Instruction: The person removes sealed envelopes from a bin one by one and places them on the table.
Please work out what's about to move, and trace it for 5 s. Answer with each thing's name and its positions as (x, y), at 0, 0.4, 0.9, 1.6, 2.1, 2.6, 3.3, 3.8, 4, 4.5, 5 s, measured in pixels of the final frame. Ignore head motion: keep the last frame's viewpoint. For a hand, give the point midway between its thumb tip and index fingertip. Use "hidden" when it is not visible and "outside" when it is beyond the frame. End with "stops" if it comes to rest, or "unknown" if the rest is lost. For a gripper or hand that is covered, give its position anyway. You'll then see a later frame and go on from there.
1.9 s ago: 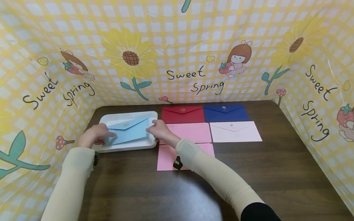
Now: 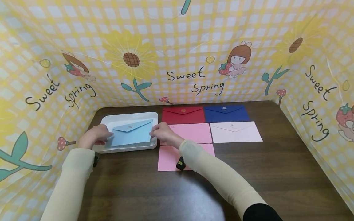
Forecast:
light blue envelope: (132, 133) (132, 133) (133, 132) (140, 133) (146, 135) (151, 135) (157, 135) (161, 137) (164, 137) (170, 139) (179, 142)
left hand: (105, 135) (106, 135) (106, 135) (111, 137) (116, 138) (120, 138) (126, 139) (113, 140) (108, 141) (104, 143) (104, 143)
right hand: (145, 134) (146, 133) (149, 132) (156, 133) (163, 135) (169, 136) (175, 138) (179, 137) (182, 137) (188, 141) (197, 142)

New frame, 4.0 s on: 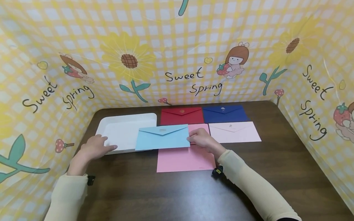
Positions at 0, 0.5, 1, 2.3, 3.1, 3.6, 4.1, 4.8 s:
light blue envelope: (163, 138) (169, 140) (178, 143) (199, 155) (217, 155) (225, 156) (235, 156) (241, 155)
right hand: (181, 138) (187, 141) (196, 143) (218, 154) (235, 157) (243, 157) (253, 158) (260, 156)

